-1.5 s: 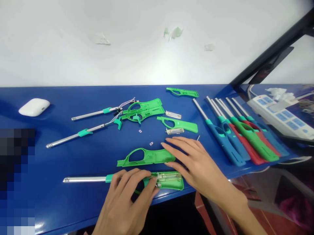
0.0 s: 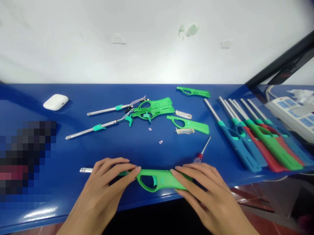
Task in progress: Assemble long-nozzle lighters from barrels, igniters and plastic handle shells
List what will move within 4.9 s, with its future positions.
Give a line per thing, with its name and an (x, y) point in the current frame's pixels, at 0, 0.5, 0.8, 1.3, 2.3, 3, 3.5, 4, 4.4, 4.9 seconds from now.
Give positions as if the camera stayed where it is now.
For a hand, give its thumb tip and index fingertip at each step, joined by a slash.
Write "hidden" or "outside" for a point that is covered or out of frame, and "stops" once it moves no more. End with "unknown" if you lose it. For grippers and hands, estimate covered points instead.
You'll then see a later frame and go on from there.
green long-nozzle lighter body with metal barrel: (143, 175) (143, 174) (143, 174) (139, 177) (139, 177) (134, 175) (131, 174) stops
green plastic handle shell half: (164, 179) (165, 177) (165, 177) (162, 178) (166, 179) (160, 175) (157, 172) stops
small screwdriver with purple and red handle: (202, 154) (202, 154) (202, 154) (202, 154) (202, 154) (208, 155) (246, 143) (203, 132) (205, 135) (198, 167)
tiny metal screw: hidden hidden hidden hidden hidden hidden hidden (188, 133) (189, 137) (181, 171)
left hand: (123, 178)/(140, 171) (121, 178)/(143, 169) (124, 177)/(144, 170) (122, 178)/(130, 169) (121, 186)/(137, 170) unknown
right hand: (185, 188)/(172, 174) (186, 183)/(173, 171) (184, 181)/(173, 170) (181, 179)/(171, 166) (190, 187)/(174, 172) (197, 163)/(197, 162) (239, 156)/(225, 140) (198, 136)/(196, 140) (200, 141)/(198, 143) (201, 180)/(194, 182)

